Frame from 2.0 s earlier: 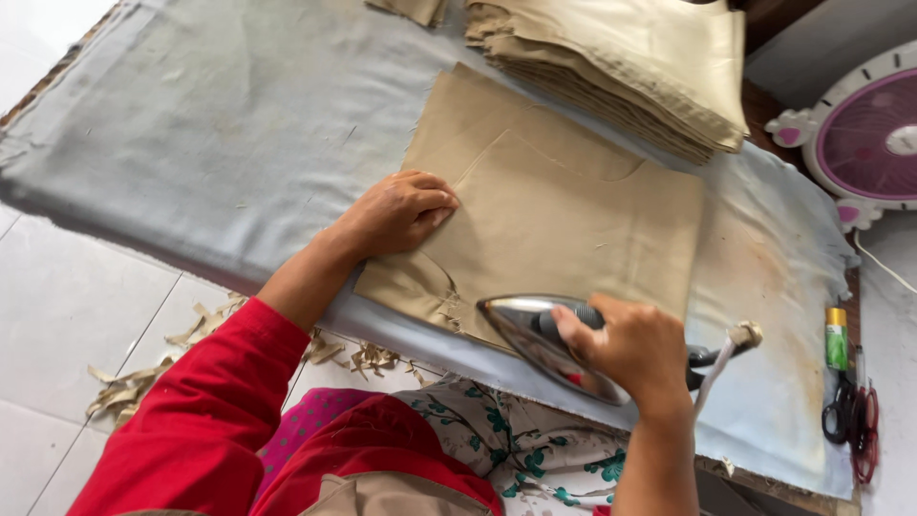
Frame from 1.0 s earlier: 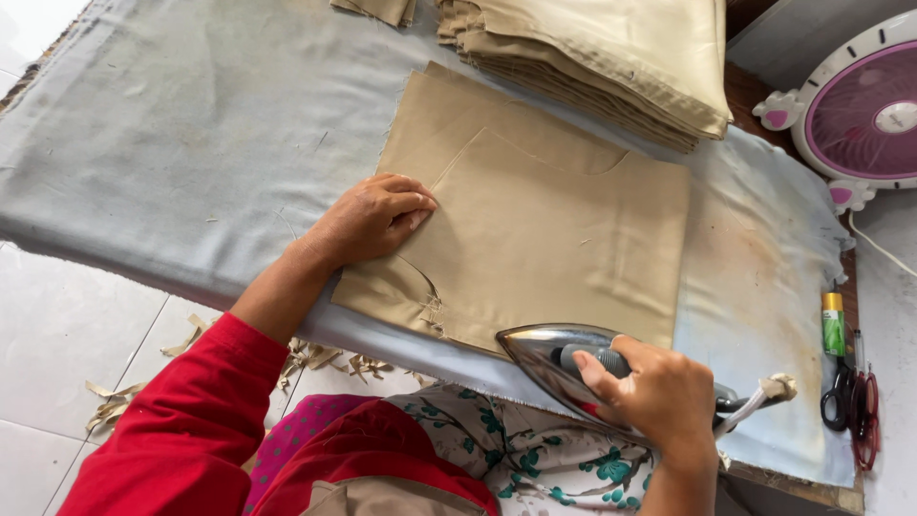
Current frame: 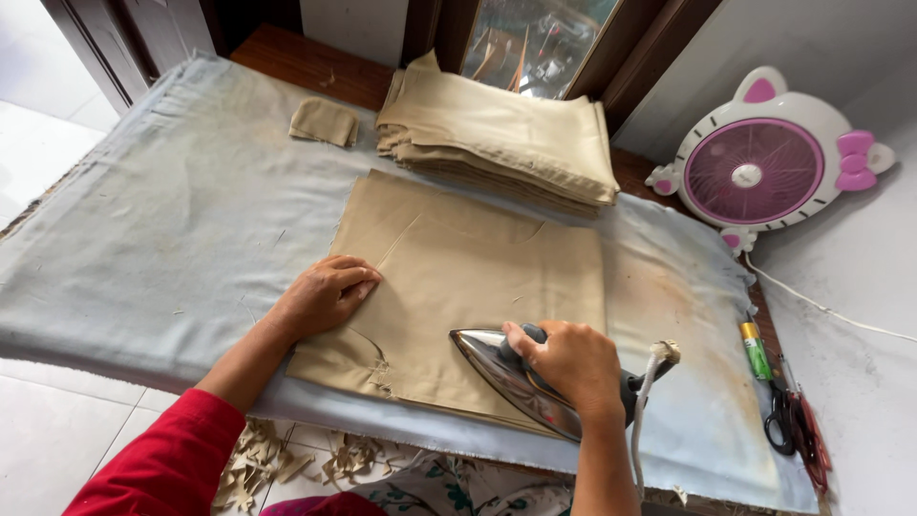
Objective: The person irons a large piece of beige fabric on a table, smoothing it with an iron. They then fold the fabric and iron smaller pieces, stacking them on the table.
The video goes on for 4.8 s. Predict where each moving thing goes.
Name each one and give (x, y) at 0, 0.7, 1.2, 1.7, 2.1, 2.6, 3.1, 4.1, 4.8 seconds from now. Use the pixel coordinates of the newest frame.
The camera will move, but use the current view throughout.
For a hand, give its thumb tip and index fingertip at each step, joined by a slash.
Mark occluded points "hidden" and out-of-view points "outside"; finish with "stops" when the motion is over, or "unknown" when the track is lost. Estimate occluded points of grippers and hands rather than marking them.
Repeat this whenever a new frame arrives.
grey and chrome clothes iron: (533, 373) (539, 406) (535, 394) (532, 391) (525, 408) (556, 403) (566, 410) (561, 415) (554, 405)
left hand: (372, 288)/(379, 282) (368, 281)/(372, 272) (361, 279)/(368, 267) (356, 274)/(366, 271) (357, 275)/(368, 271) (397, 323)/(406, 312) (416, 405)/(423, 384) (414, 402)/(419, 375) (422, 406)/(423, 385)
right hand: (505, 335)/(542, 354) (503, 379)/(538, 387) (500, 361)/(532, 368) (494, 352)/(535, 371) (480, 382)/(532, 398) (530, 351)/(562, 379) (539, 363)/(575, 396) (519, 385)/(564, 408) (522, 363)/(561, 392)

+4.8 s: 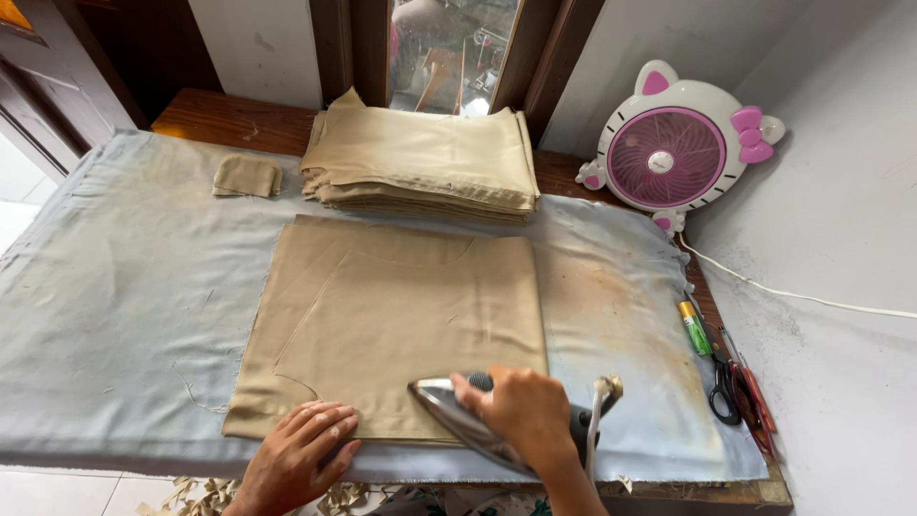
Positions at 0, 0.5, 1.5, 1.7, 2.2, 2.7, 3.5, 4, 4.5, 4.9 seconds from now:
grey and chrome clothes iron: (491, 419) (508, 273) (357, 269) (345, 265) (320, 314) (391, 371) (494, 319) (433, 282) (366, 270) (332, 311)
left hand: (359, 442)/(358, 422) (356, 442)/(355, 421) (359, 429)/(360, 411) (360, 435)/(357, 415) (319, 439)/(327, 428) (324, 269)/(302, 232) (317, 243)/(310, 217) (295, 236)/(292, 218) (264, 217)/(283, 214) (284, 218)/(306, 227)
right hand: (455, 383)/(499, 404) (484, 218)/(509, 247) (315, 241)/(364, 255) (304, 229)/(351, 244) (267, 294)/(330, 301) (354, 359)/(400, 352) (467, 266)/(500, 293) (400, 249)/(432, 261) (327, 243)/(363, 249) (296, 298)/(344, 299)

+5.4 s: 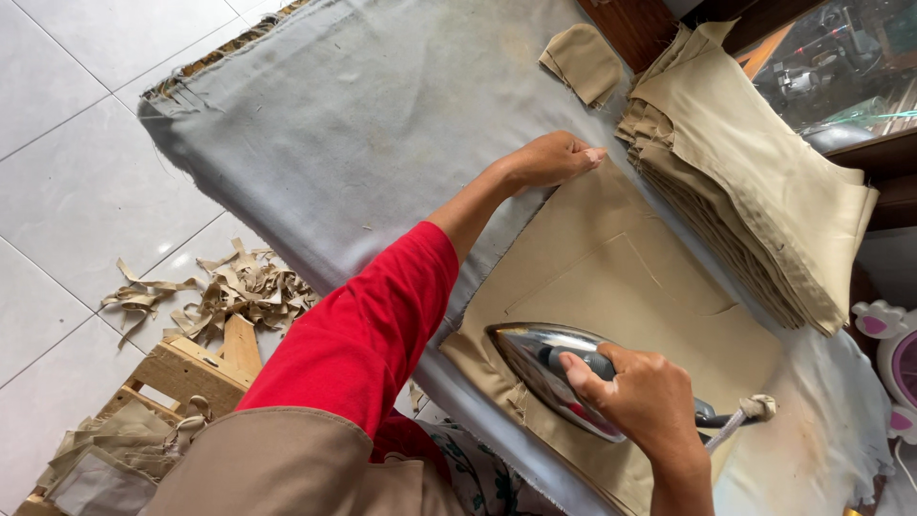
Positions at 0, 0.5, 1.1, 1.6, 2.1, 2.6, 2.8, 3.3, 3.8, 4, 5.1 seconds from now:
grey and chrome clothes iron: (580, 378) (621, 439) (689, 492) (738, 416) (754, 407) (758, 411) (762, 401) (761, 392) (752, 389) (755, 388) (643, 505)
stack of small beige fabric flaps: (582, 63) (582, 63) (582, 63) (582, 63) (582, 63) (582, 63) (582, 63) (588, 66) (554, 48) (532, 25) (381, 112)
left hand: (602, 154)/(565, 153) (601, 153)/(564, 156) (592, 165)/(593, 169) (588, 171)/(599, 154) (580, 164)/(595, 153) (562, 151)/(572, 136) (561, 148)/(567, 133) (607, 97)/(608, 45) (576, 63)/(578, 51) (542, 33)/(556, 21) (602, 360)/(629, 325)
right hand: (570, 363)/(604, 380) (629, 425)/(655, 456) (739, 450)/(729, 510) (804, 368)/(779, 394) (828, 361)/(793, 382) (807, 374)/(785, 391) (811, 358)/(785, 388) (807, 353)/(785, 382) (792, 349)/(777, 379) (795, 348)/(779, 377) (636, 492)/(664, 506)

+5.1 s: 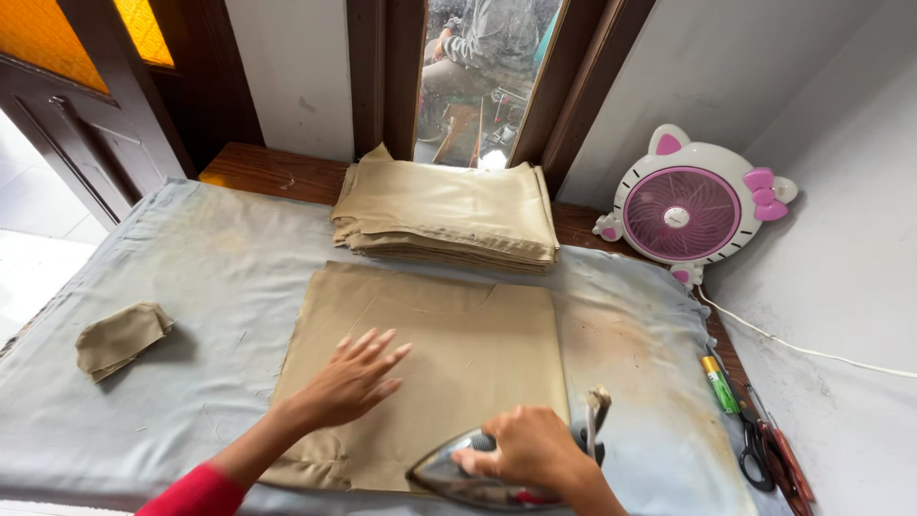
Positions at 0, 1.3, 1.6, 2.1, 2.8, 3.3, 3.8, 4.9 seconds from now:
grey and chrome clothes iron: (502, 470) (422, 445) (410, 444) (411, 418) (511, 396) (601, 370) (583, 357) (583, 357)
large beige fabric piece: (427, 376) (427, 376) (427, 376) (427, 376) (427, 376) (427, 376) (434, 374) (438, 432)
left hand: (398, 384)/(410, 347) (385, 352)/(400, 323) (386, 352)/(401, 321) (378, 335)/(389, 313) (377, 337)/(388, 314) (304, 417)/(287, 366) (304, 438)/(277, 455) (227, 384)/(261, 316)
right hand: (457, 459)/(503, 455) (421, 435)/(462, 428) (411, 447)/(446, 430) (405, 407)/(451, 405) (512, 359)/(546, 384) (621, 324)/(650, 317) (574, 450)/(588, 475) (674, 380)/(670, 353)

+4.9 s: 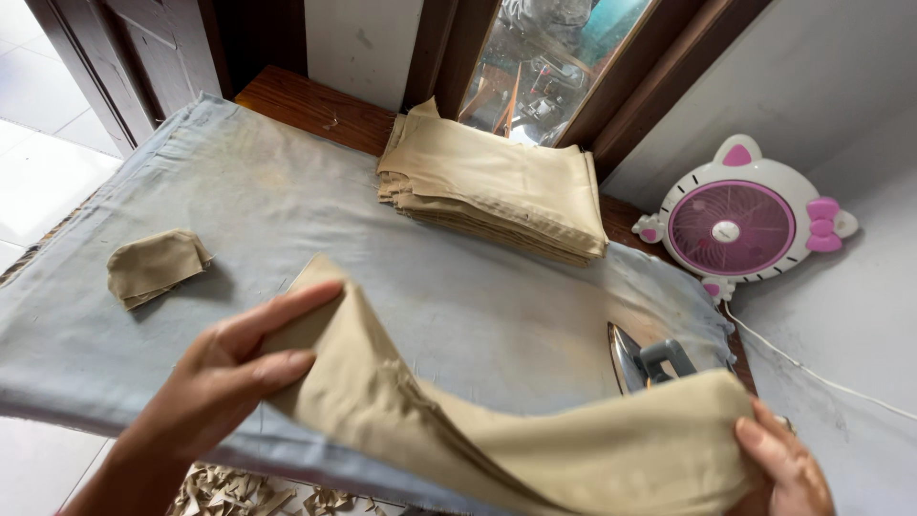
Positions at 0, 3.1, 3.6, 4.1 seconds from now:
large beige fabric piece: (502, 437) (506, 182) stops
stack of small beige fabric flaps: (158, 267) (271, 357) (267, 354) (259, 374)
left hand: (306, 365)/(336, 291) (285, 351)/(283, 329) (281, 351)/(274, 349) (466, 394)/(471, 391)

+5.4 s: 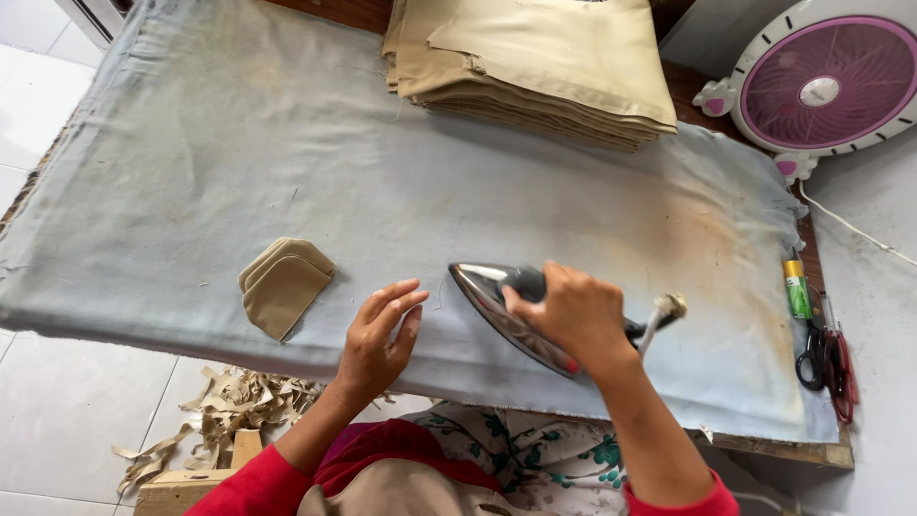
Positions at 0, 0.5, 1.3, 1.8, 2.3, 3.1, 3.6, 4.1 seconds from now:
grey and chrome clothes iron: (533, 315) (530, 302) (552, 328) (535, 333) (513, 324) (499, 322) (504, 314) (626, 321)
single small beige fabric flap: hidden hidden (483, 300) (483, 300) (483, 300) (483, 300) (483, 300) (506, 301)
left hand: (418, 309)/(426, 293) (414, 307)/(424, 294) (407, 302)/(418, 289) (449, 271)/(458, 262) (557, 279)/(560, 253) (532, 269)/(538, 243) (437, 182)/(441, 171) (504, 258)/(501, 248)
right hand: (502, 302)/(551, 293) (485, 251)/(531, 256) (509, 246)/(542, 257) (507, 247)/(537, 264) (533, 273)/(536, 264) (541, 252)/(539, 255) (528, 243)/(550, 274) (650, 250)/(654, 272)

